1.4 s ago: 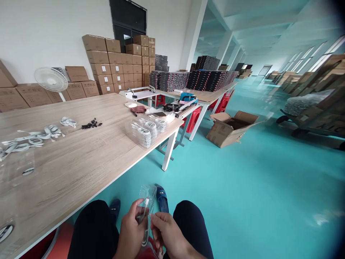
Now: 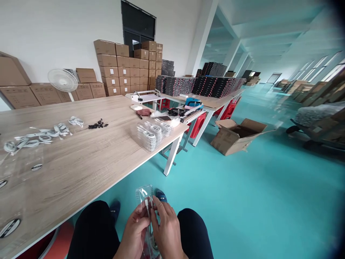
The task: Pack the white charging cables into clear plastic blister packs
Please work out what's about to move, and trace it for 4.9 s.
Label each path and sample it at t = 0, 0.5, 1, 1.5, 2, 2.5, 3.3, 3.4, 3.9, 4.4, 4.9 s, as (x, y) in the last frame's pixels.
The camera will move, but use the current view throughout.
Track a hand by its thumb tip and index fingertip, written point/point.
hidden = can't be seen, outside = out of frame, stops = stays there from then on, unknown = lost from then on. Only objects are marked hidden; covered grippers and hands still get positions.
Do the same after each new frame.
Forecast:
clear plastic blister pack: (149, 222) (148, 221) (149, 222) (149, 225) (146, 220) (138, 215) (147, 225) (147, 225) (148, 230) (149, 229) (144, 217)
coiled white charging cable: (149, 229) (149, 227) (150, 230) (150, 231) (148, 228) (141, 220) (148, 229) (148, 229) (147, 236) (149, 233) (146, 221)
left hand: (151, 214)/(150, 199) (151, 213)/(149, 198) (153, 216)/(150, 200) (153, 223)/(151, 205) (147, 204)/(147, 198) (140, 195)/(139, 194) (148, 204)/(147, 197) (148, 206)/(148, 198) (151, 210)/(149, 214) (155, 210)/(154, 211) (148, 213)/(141, 197)
right hand: (154, 207)/(150, 198) (153, 205)/(151, 204) (155, 208)/(150, 200) (155, 216)/(148, 207) (151, 209)/(145, 197) (147, 221)/(146, 202) (156, 211)/(153, 201) (157, 211)/(155, 200) (153, 206)/(154, 198) (157, 202)/(158, 198) (146, 233)/(147, 207)

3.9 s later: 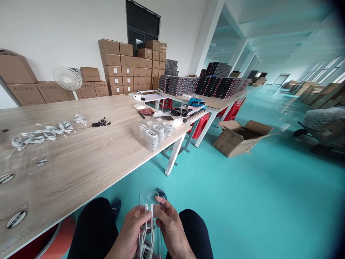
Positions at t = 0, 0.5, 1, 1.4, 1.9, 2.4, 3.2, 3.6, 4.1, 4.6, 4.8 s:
clear plastic blister pack: (149, 229) (150, 227) (145, 215) (145, 217) (150, 225) (147, 228) (151, 227) (149, 228) stops
coiled white charging cable: (148, 234) (150, 232) (147, 220) (147, 222) (149, 231) (145, 235) (150, 234) (147, 234) stops
left hand: (153, 208)/(150, 213) (156, 209)/(155, 210) (149, 211)/(143, 195) (148, 211)/(146, 198) (149, 210)/(149, 204) (150, 208)/(149, 213) (149, 209)/(147, 203) (147, 207)/(145, 194) (145, 201)/(144, 195) (145, 204)/(146, 198) (145, 203)/(146, 198)
right hand: (155, 205)/(156, 197) (158, 201)/(159, 197) (147, 231)/(148, 205) (147, 236)/(148, 206) (161, 202)/(162, 191) (152, 205)/(155, 192) (153, 205)/(157, 189) (151, 206)/(152, 192) (148, 205)/(151, 192) (149, 208)/(150, 196) (149, 206)/(151, 196)

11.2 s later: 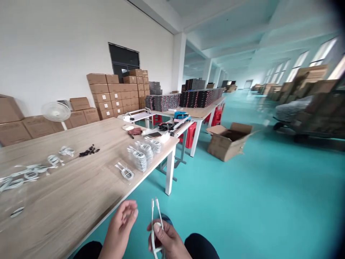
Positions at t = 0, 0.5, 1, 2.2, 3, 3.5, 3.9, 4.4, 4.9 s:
coiled white charging cable: (157, 232) (155, 233) (155, 240) hidden hidden (169, 239) (166, 239) (148, 254) (139, 251)
clear plastic blister pack: hidden hidden hidden outside (87, 249) (152, 241) (149, 248) (144, 250) (137, 250)
right hand: (155, 220)/(146, 229) (154, 219)/(147, 223) (152, 226)/(157, 243) unknown

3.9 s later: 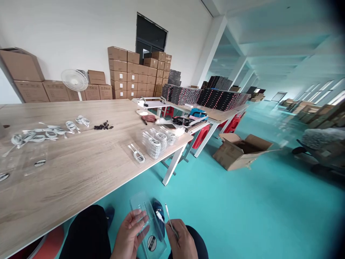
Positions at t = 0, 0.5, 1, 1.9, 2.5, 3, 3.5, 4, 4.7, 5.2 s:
coiled white charging cable: (169, 226) (149, 233) (142, 228) (139, 233) (143, 239) (139, 229) (141, 230) (141, 232) (144, 246) (142, 231)
clear plastic blister pack: (147, 227) (143, 227) (137, 225) (138, 225) (138, 230) (134, 224) (136, 223) (135, 225) (142, 235) (139, 224)
left hand: (145, 216)/(140, 211) (144, 212)/(142, 214) (140, 207)/(134, 213) (137, 207)/(134, 205) (143, 209)/(140, 212) (136, 202)/(132, 208) (133, 202)/(131, 205) (134, 204)/(132, 208) (145, 214)/(144, 220) (142, 212)/(135, 202)
right hand: (164, 221)/(165, 231) (147, 224)/(151, 238) (144, 226)/(139, 230) (144, 219)/(142, 227) (150, 225)/(146, 231) (145, 227)/(144, 229) (152, 232)/(152, 215) (145, 253)/(146, 225) (144, 236)/(144, 226) (146, 243)/(145, 225)

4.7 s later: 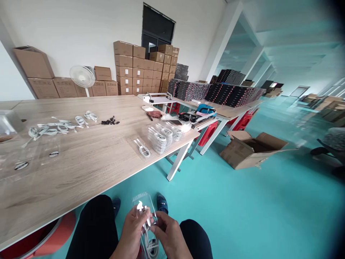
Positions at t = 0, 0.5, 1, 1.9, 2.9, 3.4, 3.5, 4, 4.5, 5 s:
coiled white charging cable: (149, 235) (148, 221) (149, 222) (148, 242) (149, 225) (147, 237) (146, 237) (148, 237) (145, 230) (144, 230)
clear plastic blister pack: (147, 225) (144, 215) (146, 216) (151, 232) (149, 215) (148, 229) (147, 228) (149, 229) (144, 223) (143, 222)
left hand: (150, 206)/(149, 211) (148, 204)/(140, 194) (151, 216)/(147, 201) (155, 244)/(156, 225) (151, 213)/(150, 208) (152, 227)/(156, 211) (151, 226)/(155, 209) (152, 231)/(157, 211) (148, 216)/(150, 202) (146, 208)/(146, 200)
right hand: (149, 226)/(149, 217) (151, 233)/(150, 216) (151, 232)/(151, 225) (154, 225)/(155, 224) (154, 210)/(153, 227) (155, 209)/(152, 207) (155, 209)/(152, 206) (156, 209)/(154, 209) (152, 209)/(150, 199) (150, 212)/(149, 197)

